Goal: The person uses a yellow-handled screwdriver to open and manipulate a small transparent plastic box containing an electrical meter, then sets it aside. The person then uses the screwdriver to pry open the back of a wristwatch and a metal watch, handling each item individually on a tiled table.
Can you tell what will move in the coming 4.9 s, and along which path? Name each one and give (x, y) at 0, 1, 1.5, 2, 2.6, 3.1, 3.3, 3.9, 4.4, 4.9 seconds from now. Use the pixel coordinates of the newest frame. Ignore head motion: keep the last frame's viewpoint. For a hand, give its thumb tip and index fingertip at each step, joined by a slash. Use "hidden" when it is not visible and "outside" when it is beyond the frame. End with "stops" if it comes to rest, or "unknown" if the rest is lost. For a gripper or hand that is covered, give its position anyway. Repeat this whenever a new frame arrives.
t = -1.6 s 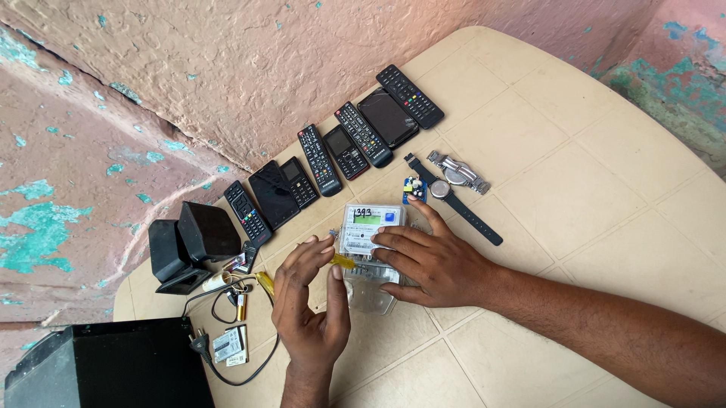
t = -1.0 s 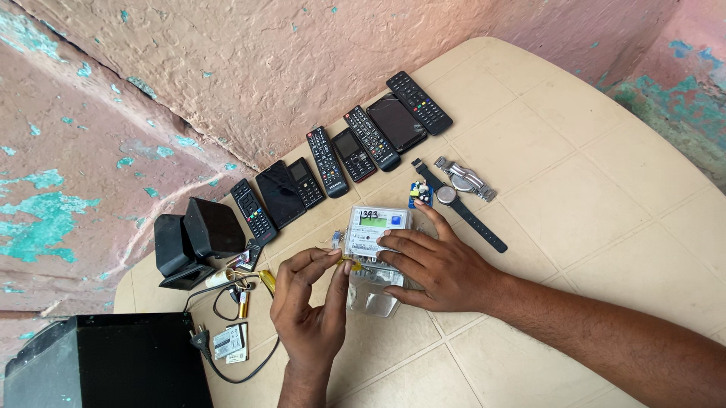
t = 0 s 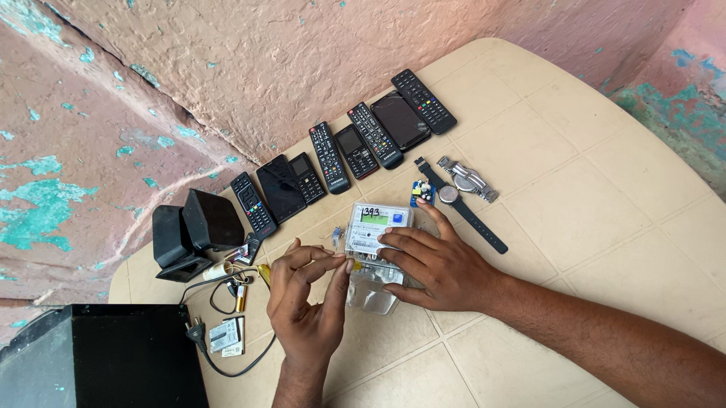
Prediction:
yellow-handled screwdriver: (355, 265) (377, 216) (380, 212) (334, 241) (338, 252) (340, 253) (341, 253) (343, 254) (352, 264) (353, 257)
left hand: (349, 265)/(341, 256) (372, 267)/(356, 232) (374, 223)/(359, 205) (334, 243)/(314, 213) (337, 258)/(315, 235) (339, 260)/(321, 238) (339, 260)/(320, 237) (343, 261)/(326, 239) (356, 265)/(344, 255) (346, 263)/(345, 249)
right hand: (388, 292)/(384, 253) (388, 294)/(380, 249) (390, 292)/(384, 253) (393, 294)/(385, 255) (390, 289)/(384, 239) (391, 288)/(385, 236) (391, 288)/(386, 235) (391, 289)/(384, 235) (391, 279)/(392, 226) (392, 278)/(393, 228)

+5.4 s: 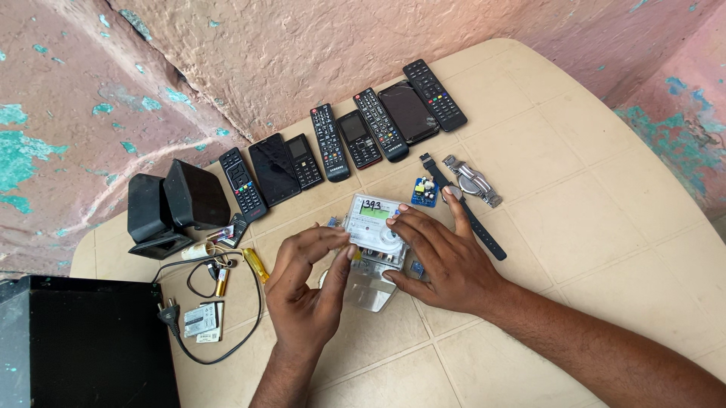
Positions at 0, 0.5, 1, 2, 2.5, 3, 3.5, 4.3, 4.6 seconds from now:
yellow-handled screwdriver: (356, 255) (351, 252) (352, 254) (356, 255) (354, 253) (355, 255) (353, 254) (281, 247) (299, 249)
left hand: (352, 256)/(343, 237) (354, 257)/(343, 242) (346, 256)/(348, 244) (363, 266)/(354, 251) (348, 257)/(345, 240) (358, 259)/(349, 245) (353, 260)/(351, 242) (293, 232)/(284, 216) (314, 235)/(303, 221)
right hand: (388, 276)/(394, 223) (388, 275)/(394, 223) (388, 276)/(395, 224) (395, 271)/(409, 214) (395, 267)/(409, 216) (395, 267)/(409, 213) (396, 265)/(408, 213) (396, 261)/(402, 217) (393, 255)/(409, 219)

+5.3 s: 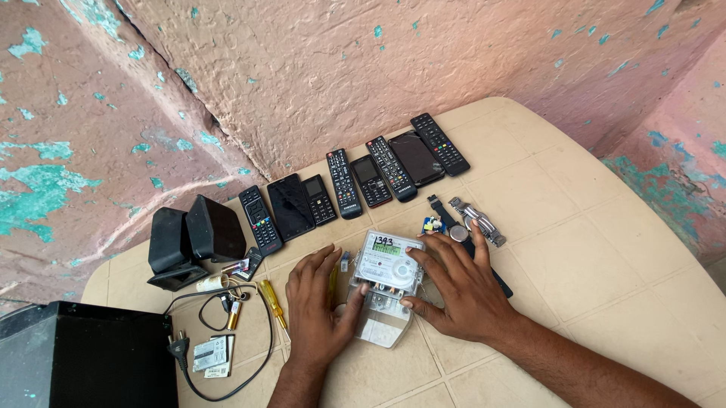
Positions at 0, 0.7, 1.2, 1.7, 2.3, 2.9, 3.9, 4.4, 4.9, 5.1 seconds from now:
electric meter in transparent box: (386, 283) (385, 279) (372, 293) (377, 288) (371, 288) (406, 262) (538, 154) (539, 163) stops
silver metal watch: (478, 221) (478, 221) (478, 221) (478, 221) (478, 221) (478, 221) (478, 221) (488, 215) (475, 221) (462, 232)
small blue circuit board: (432, 226) (432, 226) (432, 226) (432, 226) (432, 226) (432, 226) (432, 226) (432, 226) (434, 227) (404, 223)
left hand: (363, 285)/(336, 251) (360, 287)/(328, 282) (377, 327)/(342, 313) (368, 324)/(342, 308) (358, 333)/(332, 296) (408, 302)/(379, 269) (541, 168)/(513, 171) (438, 227)/(428, 218) (451, 247)/(437, 217) (421, 238)/(399, 213)
right hand: (406, 301)/(413, 250) (402, 295)/(423, 231) (395, 316)/(391, 249) (390, 309)/(391, 250) (397, 311)/(409, 234) (453, 250)/(486, 184) (612, 181)/(647, 151) (508, 221)/(503, 207) (480, 246)/(481, 218) (466, 255)/(468, 230)

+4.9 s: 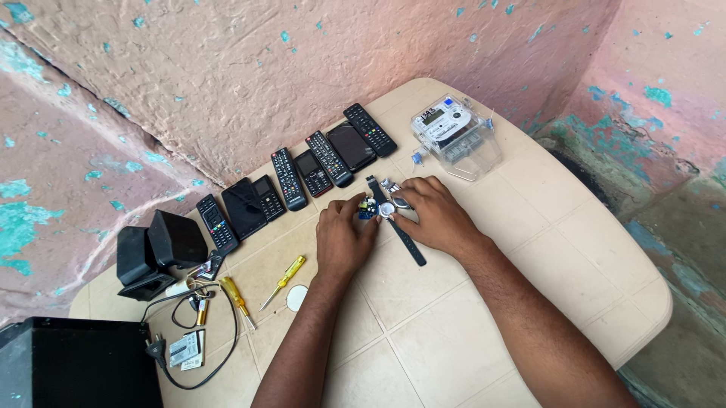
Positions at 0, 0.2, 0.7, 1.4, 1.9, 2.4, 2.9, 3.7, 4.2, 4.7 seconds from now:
yellow-handled screwdriver: (285, 280) (285, 280) (285, 280) (285, 280) (274, 279) (249, 288) (259, 311) (263, 317) stops
black-strap wristwatch: (387, 210) (387, 210) (348, 237) (303, 291) (286, 288) (282, 285) (287, 283) stops
silver metal watch: (398, 197) (388, 208) (372, 230) (367, 233) (366, 227) stops
small blue circuit board: (366, 207) (338, 207) (328, 206) stops
left hand: (375, 222)/(361, 198) (345, 217)/(326, 199) (362, 257)/(342, 231) (287, 306)/(281, 285) (250, 302)/(245, 281) (245, 293)/(238, 275) (259, 302)/(259, 299) (254, 311)/(254, 301) (260, 310)/(261, 303) (262, 309)/(262, 304)
right hand: (398, 218)/(399, 193) (386, 227)/(389, 206) (366, 247)/(362, 225) (347, 249)/(342, 227) (303, 309)/(297, 277) (297, 305)/(286, 268) (302, 300)/(290, 274) (305, 296)/(289, 273) (302, 296)/(294, 270) (304, 296)/(296, 271)

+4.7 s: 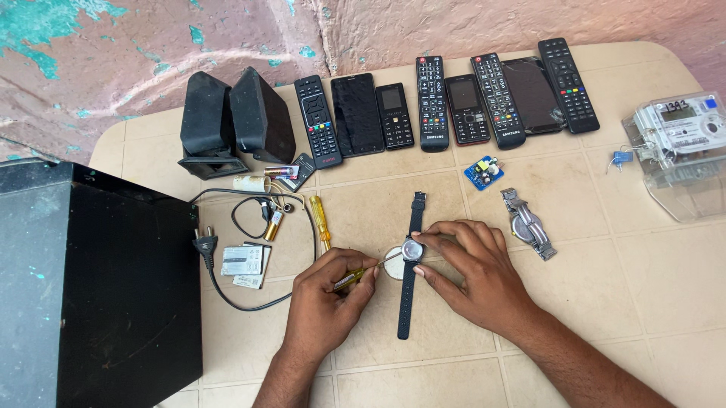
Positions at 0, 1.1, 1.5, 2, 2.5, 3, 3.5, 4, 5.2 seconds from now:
yellow-handled screwdriver: (358, 273) (379, 272) (387, 276) (375, 270) (377, 267) (379, 269) (392, 264) (378, 267) (380, 280)
silver metal watch: (526, 224) (526, 224) (526, 224) (526, 224) (526, 224) (526, 224) (526, 224) (526, 224) (460, 253)
small round silver watch back: hidden hidden hidden hidden hidden (417, 247) (427, 245) (440, 245) (438, 253)
left hand: (374, 275)/(374, 267) (379, 280)/(373, 276) (400, 277)/(396, 272) (390, 275)/(383, 257) (387, 272)/(382, 258) (388, 271)/(386, 257) (392, 274)/(396, 251) (387, 271)/(387, 247) (394, 281)/(382, 271)
right hand: (421, 275)/(419, 239) (422, 277)/(416, 242) (421, 278)/(415, 241) (415, 275)/(416, 243) (426, 260)/(427, 248) (417, 266)/(418, 236) (417, 266)/(422, 243) (449, 259)/(449, 235) (466, 282)/(467, 242)

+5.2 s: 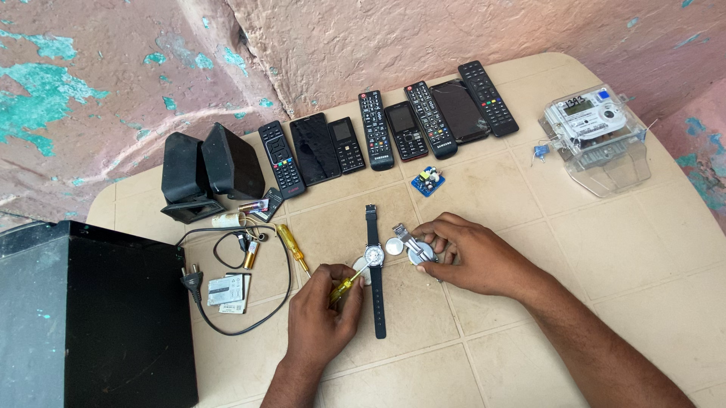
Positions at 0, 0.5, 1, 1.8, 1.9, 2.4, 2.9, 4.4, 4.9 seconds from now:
yellow-handled screwdriver: (347, 283) (387, 284) (392, 295) (414, 274) (413, 270) (403, 286) (391, 283) (313, 265) (319, 262)
silver metal watch: (419, 250) (421, 256) (420, 257) (420, 256) (420, 253) (413, 251) (413, 247) (419, 246) (399, 232)
larger round steel watch back: hidden hidden hidden hidden hidden hidden (425, 241) hidden (433, 223)
left hand: (361, 282)/(349, 276) (391, 292)/(386, 279) (403, 296)/(395, 289) (415, 291)/(409, 297) (414, 289)/(408, 295) (406, 290)/(399, 282) (400, 284)/(390, 276) (323, 265)/(312, 249) (325, 264)/(298, 246)
right hand: (425, 273)/(421, 239) (429, 263)/(409, 246) (435, 283)/(410, 246) (438, 282)/(411, 243) (432, 278)/(411, 238) (426, 276)/(408, 238) (421, 256)/(412, 233) (406, 254)/(405, 237) (385, 301)/(382, 284)

